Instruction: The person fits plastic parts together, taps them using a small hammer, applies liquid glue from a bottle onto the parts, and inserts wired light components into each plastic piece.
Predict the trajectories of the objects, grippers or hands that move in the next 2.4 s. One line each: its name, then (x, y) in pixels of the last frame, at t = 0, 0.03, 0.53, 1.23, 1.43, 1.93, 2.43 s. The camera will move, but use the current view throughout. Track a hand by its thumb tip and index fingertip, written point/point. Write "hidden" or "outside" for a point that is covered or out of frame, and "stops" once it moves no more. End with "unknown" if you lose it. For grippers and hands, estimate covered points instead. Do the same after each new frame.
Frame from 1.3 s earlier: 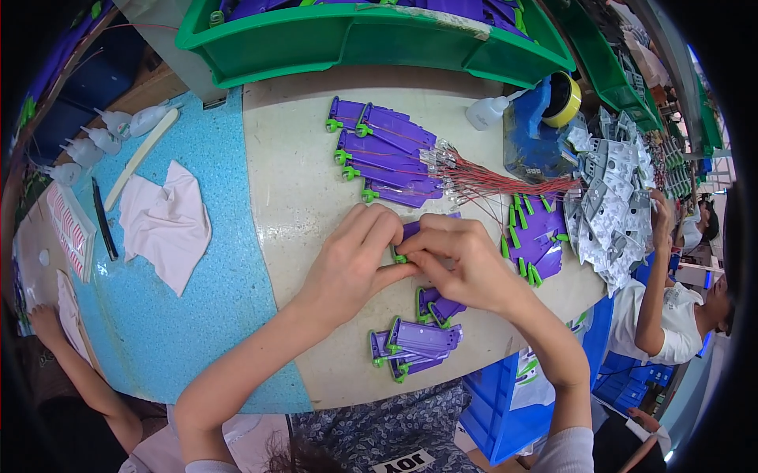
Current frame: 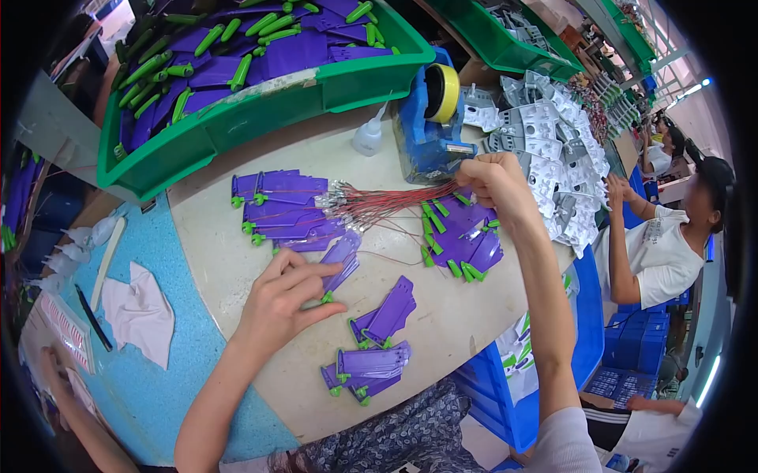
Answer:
purple plastic piece with green clip: (339, 263) (335, 263) (332, 267) (317, 262) stops
purple plastic piece with green clip: (391, 311) (391, 311) (391, 311) (391, 311) (369, 276) (337, 297) (337, 294)
purple plastic piece with green clip: (366, 325) (366, 325) (366, 325) (373, 323) (347, 297) (366, 342) (366, 342)
left hand: (340, 311)/(310, 300) (339, 310)/(310, 299) (343, 306)/(333, 263) (372, 349)/(360, 329) (336, 317)/(329, 300) (346, 322)/(329, 280) (345, 318)/(332, 293)
right hand: (458, 171)/(467, 187) (455, 176)/(465, 190) (353, 290)/(340, 273) (355, 188)/(354, 180) (414, 156)/(410, 129) (339, 294)/(337, 291) (352, 301)/(345, 293)

